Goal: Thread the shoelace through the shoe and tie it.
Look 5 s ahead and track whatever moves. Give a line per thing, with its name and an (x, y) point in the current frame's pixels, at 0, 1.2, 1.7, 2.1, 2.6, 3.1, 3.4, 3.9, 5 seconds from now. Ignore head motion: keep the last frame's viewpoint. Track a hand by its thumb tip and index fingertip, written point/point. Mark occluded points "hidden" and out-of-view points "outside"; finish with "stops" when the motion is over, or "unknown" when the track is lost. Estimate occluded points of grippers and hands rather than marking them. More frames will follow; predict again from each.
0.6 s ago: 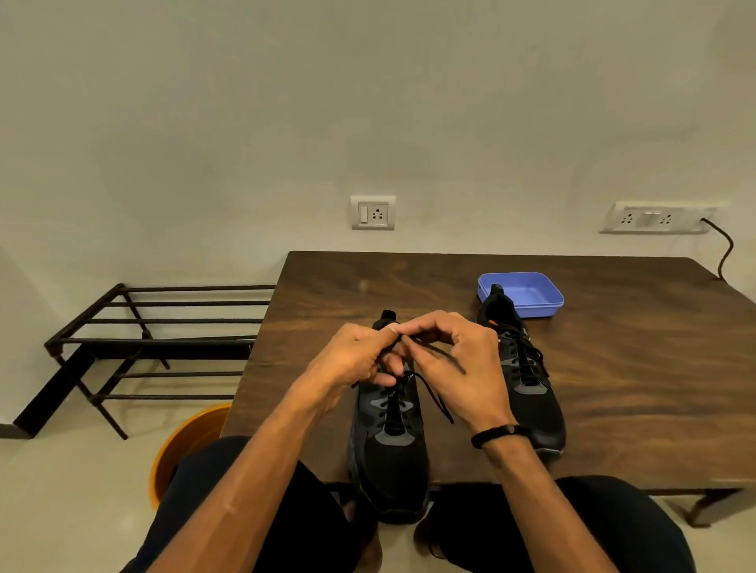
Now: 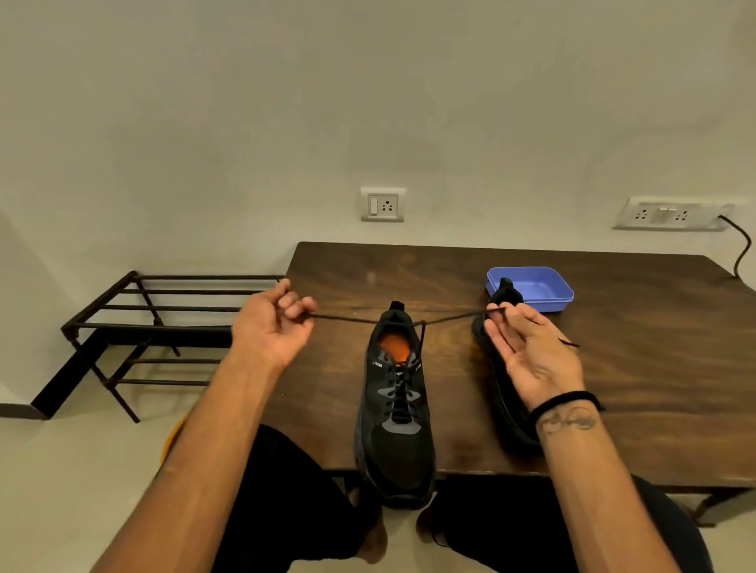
black shoelace: (410, 348) (400, 365) (404, 367) (406, 362) (404, 361) (400, 369) (398, 368) (399, 367) (410, 382)
left hand: (292, 290)/(293, 285) (372, 355)/(370, 361) (365, 329)/(363, 352) (404, 330)/(408, 332) (397, 349)/(398, 337) (386, 349)/(397, 319) (397, 347)/(407, 343) (395, 338)/(405, 345) (397, 349)/(357, 368)
right hand: (505, 313)/(512, 305) (445, 368)/(434, 373) (454, 368)/(457, 378) (437, 319)/(431, 328) (410, 349)/(408, 345) (408, 344)/(405, 331) (410, 359)/(401, 353) (412, 355)/(408, 347) (481, 360)/(507, 326)

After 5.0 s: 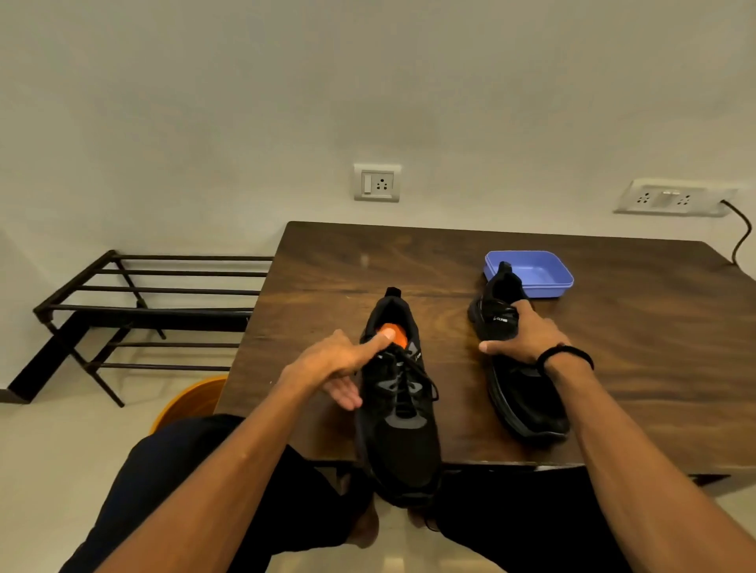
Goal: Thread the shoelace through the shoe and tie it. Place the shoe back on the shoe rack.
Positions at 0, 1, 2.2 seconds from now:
black sneaker with orange insole: (398, 402) (391, 351) (129, 250)
black sneaker with orange insole: (519, 357) (450, 360) (186, 265)
black shoelace: (405, 370) (391, 323) (137, 232)
left hand: (392, 336)/(350, 355) (378, 406)/(379, 374) (128, 300)/(146, 272)
right hand: (479, 348)/(507, 313) (440, 338)/(426, 310) (202, 302)/(197, 288)

